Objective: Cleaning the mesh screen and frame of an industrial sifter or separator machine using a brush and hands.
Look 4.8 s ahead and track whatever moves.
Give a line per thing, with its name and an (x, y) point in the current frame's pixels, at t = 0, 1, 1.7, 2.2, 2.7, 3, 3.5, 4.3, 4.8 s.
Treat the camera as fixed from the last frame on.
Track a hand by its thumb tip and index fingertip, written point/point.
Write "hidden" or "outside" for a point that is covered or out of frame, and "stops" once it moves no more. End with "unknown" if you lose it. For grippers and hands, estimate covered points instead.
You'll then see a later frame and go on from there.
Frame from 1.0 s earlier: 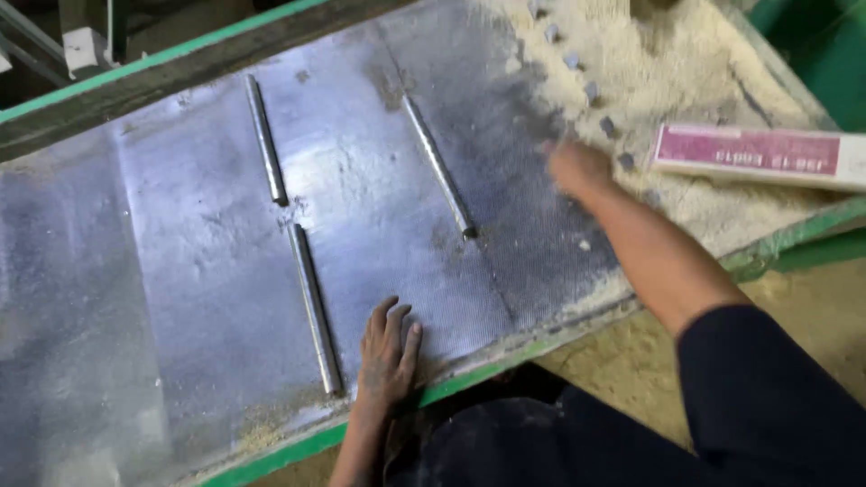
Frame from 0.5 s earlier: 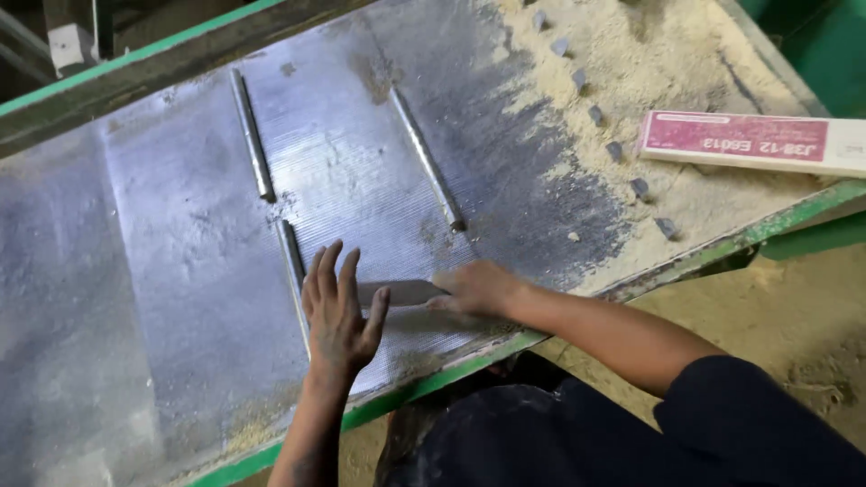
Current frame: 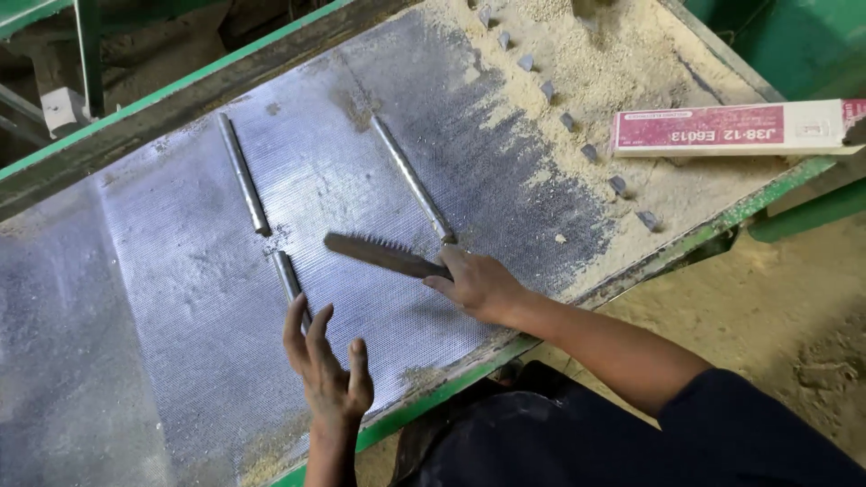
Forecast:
wire brush: (401, 260) (412, 329) (545, 306) (433, 383) (557, 343) (527, 341) (420, 376) (478, 345) (504, 320)
left hand: (356, 338)/(329, 307) (389, 352)/(359, 324) (518, 298)/(491, 254) (438, 379)/(420, 328) (532, 324)/(519, 279) (504, 334)/(486, 294) (410, 395)/(409, 348) (472, 351)/(460, 304) (489, 321)/(481, 282)
right hand: (428, 283)/(446, 270) (443, 328)/(451, 311) (558, 302)/(579, 289) (442, 391)/(454, 368) (561, 340)/(575, 318) (534, 336)/(539, 324) (436, 390)/(442, 376) (489, 342)/(497, 329) (512, 323)/(526, 309)

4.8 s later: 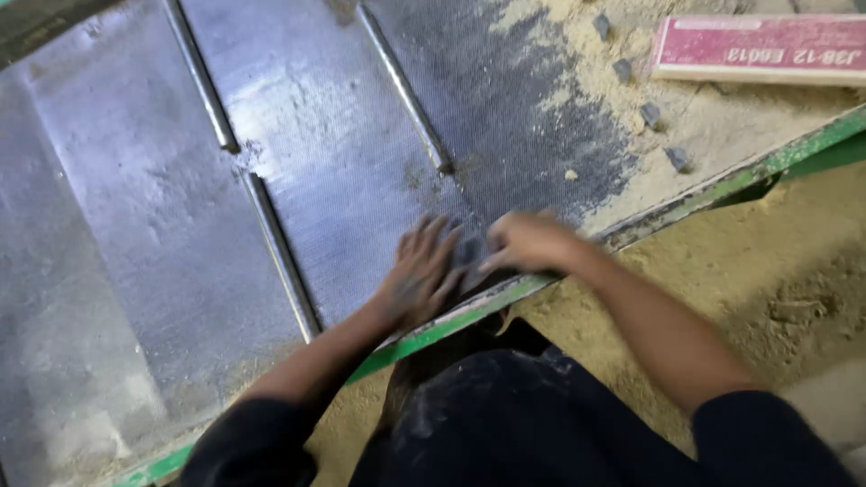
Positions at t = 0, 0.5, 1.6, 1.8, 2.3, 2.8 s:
wire brush: (475, 271) (486, 281) (506, 266) (404, 306) (482, 289) (442, 297)
left hand: (458, 272)/(452, 228) (475, 294)/(464, 246) (488, 265)/(482, 217) (387, 295)/(383, 252) (467, 288)/(475, 244) (423, 306)/(417, 260)
right hand: (483, 274)/(501, 258) (497, 281)/(513, 255) (513, 263)/(539, 233) (415, 297)/(443, 266) (491, 286)/(518, 262) (441, 299)/(466, 274)

